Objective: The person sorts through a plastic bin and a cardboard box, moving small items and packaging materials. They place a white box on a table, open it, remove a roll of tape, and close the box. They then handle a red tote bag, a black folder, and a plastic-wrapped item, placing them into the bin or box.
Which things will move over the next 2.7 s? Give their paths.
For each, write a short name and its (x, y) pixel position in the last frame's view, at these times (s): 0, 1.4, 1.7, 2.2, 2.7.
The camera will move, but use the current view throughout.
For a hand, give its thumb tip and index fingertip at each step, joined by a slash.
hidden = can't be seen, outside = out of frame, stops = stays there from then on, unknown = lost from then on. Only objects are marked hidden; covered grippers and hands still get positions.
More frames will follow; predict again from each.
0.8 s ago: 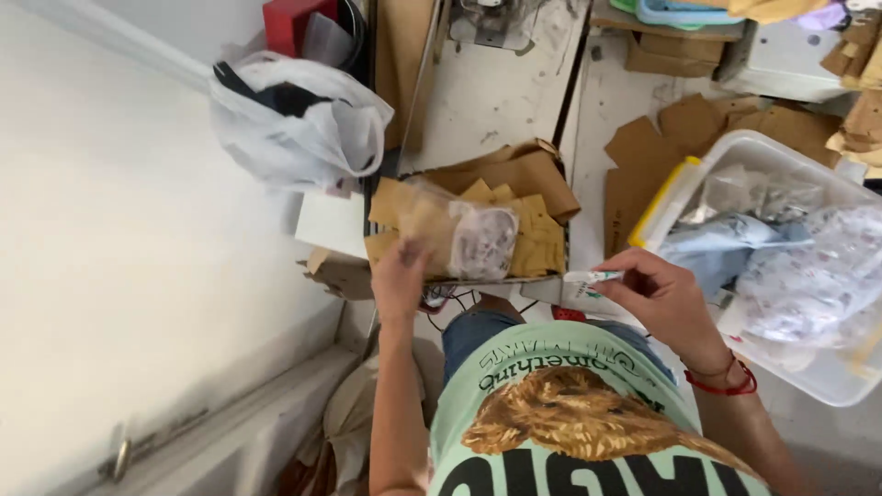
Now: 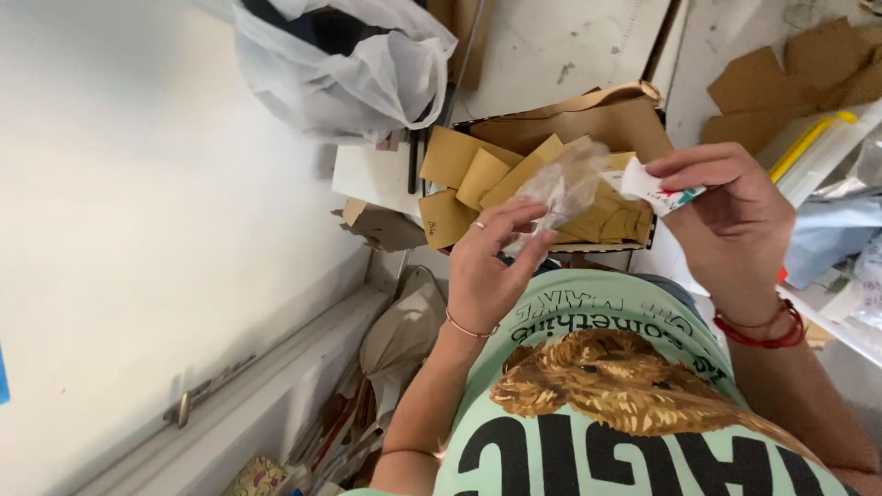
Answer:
clear plastic bag with printed fabric: (558, 193) (602, 238) (597, 203) stops
small white piece with colorful print: (653, 187) (614, 246) (589, 185) (581, 185) (581, 185)
left hand: (552, 235)/(547, 213) (573, 247)/(567, 260) (564, 194)/(560, 185) (413, 206)/(415, 192) outside
right hand: (652, 192)/(670, 190) (615, 215)/(607, 203) (639, 208)/(624, 191) (670, 186)/(691, 168) (653, 180)/(667, 159)

